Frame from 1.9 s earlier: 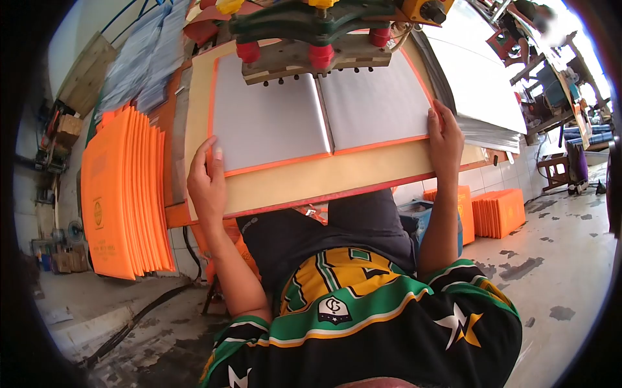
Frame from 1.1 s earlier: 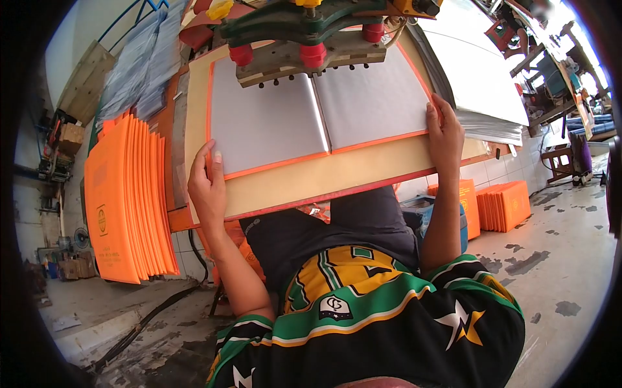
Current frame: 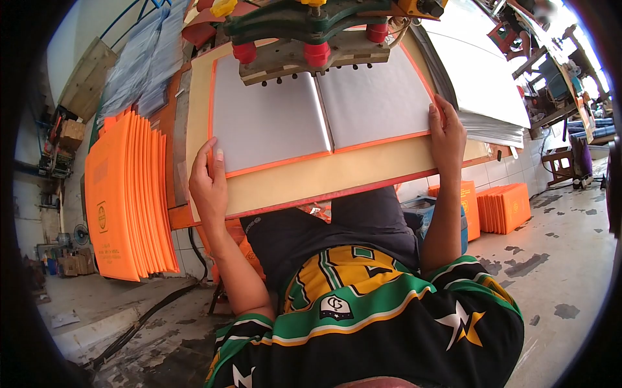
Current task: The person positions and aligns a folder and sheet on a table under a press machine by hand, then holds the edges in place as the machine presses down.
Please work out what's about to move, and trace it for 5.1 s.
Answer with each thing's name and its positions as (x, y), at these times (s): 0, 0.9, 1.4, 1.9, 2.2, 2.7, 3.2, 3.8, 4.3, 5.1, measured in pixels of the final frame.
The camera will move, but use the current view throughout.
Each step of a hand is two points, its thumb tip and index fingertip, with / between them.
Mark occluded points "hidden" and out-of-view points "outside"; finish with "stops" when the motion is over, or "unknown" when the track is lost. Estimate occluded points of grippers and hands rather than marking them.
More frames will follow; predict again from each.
left hand: (218, 151)/(214, 139) (217, 159)/(201, 139) (242, 166)/(213, 143) (240, 165)/(217, 147) (220, 162)/(207, 143) (217, 155)/(207, 141) (213, 158)/(199, 142) (204, 144)/(200, 134) (208, 163)/(213, 139) (236, 151)/(239, 131)
right hand: (434, 106)/(437, 99) (439, 108)/(451, 92) (436, 113)/(441, 95) (437, 113)/(437, 100) (437, 110)/(436, 100) (436, 111)/(438, 98) (436, 111)/(439, 100) (450, 103)/(440, 97) (433, 113)/(411, 97) (429, 109)/(408, 99)

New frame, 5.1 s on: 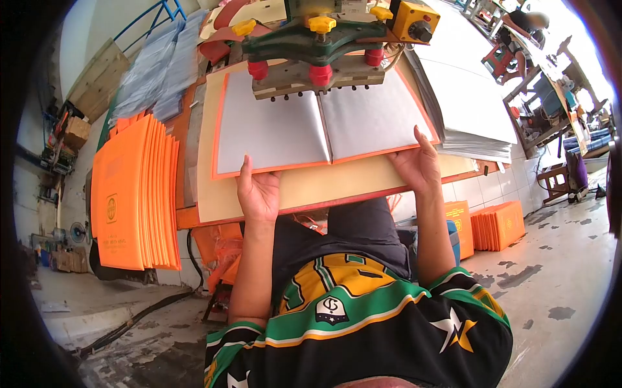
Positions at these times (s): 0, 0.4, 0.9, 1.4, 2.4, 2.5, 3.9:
left hand: (245, 158)/(249, 141) (257, 158)/(255, 145) stops

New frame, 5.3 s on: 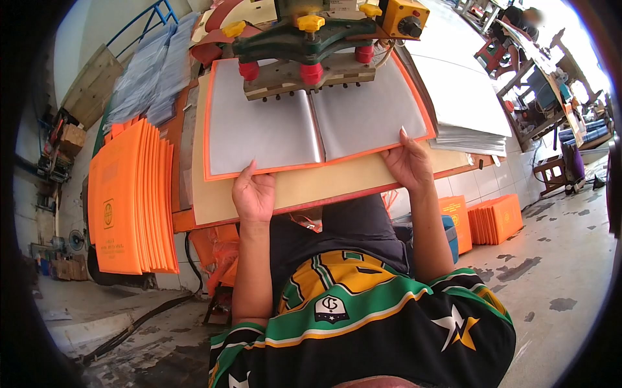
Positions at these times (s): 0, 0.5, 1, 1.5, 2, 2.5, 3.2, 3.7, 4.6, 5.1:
left hand: (250, 163)/(246, 145) (247, 162)/(245, 144) (226, 162)/(233, 144) (209, 162)/(209, 152) (216, 155)/(214, 155) (221, 154)/(217, 154) (220, 157)/(215, 157) stops
right hand: (406, 129)/(390, 120) (407, 128)/(392, 118) (418, 128)/(401, 116) (423, 124)/(418, 125) (417, 120)/(419, 132) (417, 120)/(419, 126) stops

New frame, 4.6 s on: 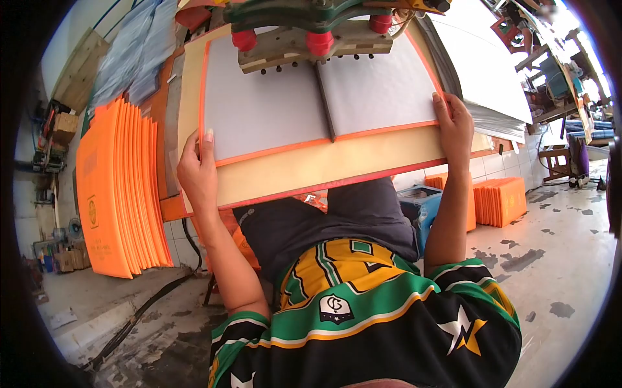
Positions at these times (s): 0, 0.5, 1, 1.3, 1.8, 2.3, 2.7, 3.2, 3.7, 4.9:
left hand: (208, 132)/(202, 131) (206, 134)/(200, 132) (208, 132)/(202, 120) (207, 132)/(203, 120) (207, 131)/(203, 121) (207, 133)/(203, 120) (207, 133)/(203, 120) (207, 133)/(194, 121) stops
right hand: (438, 95)/(439, 99) (437, 95)/(440, 99) (437, 96)/(440, 95) (439, 96)/(441, 86) stops

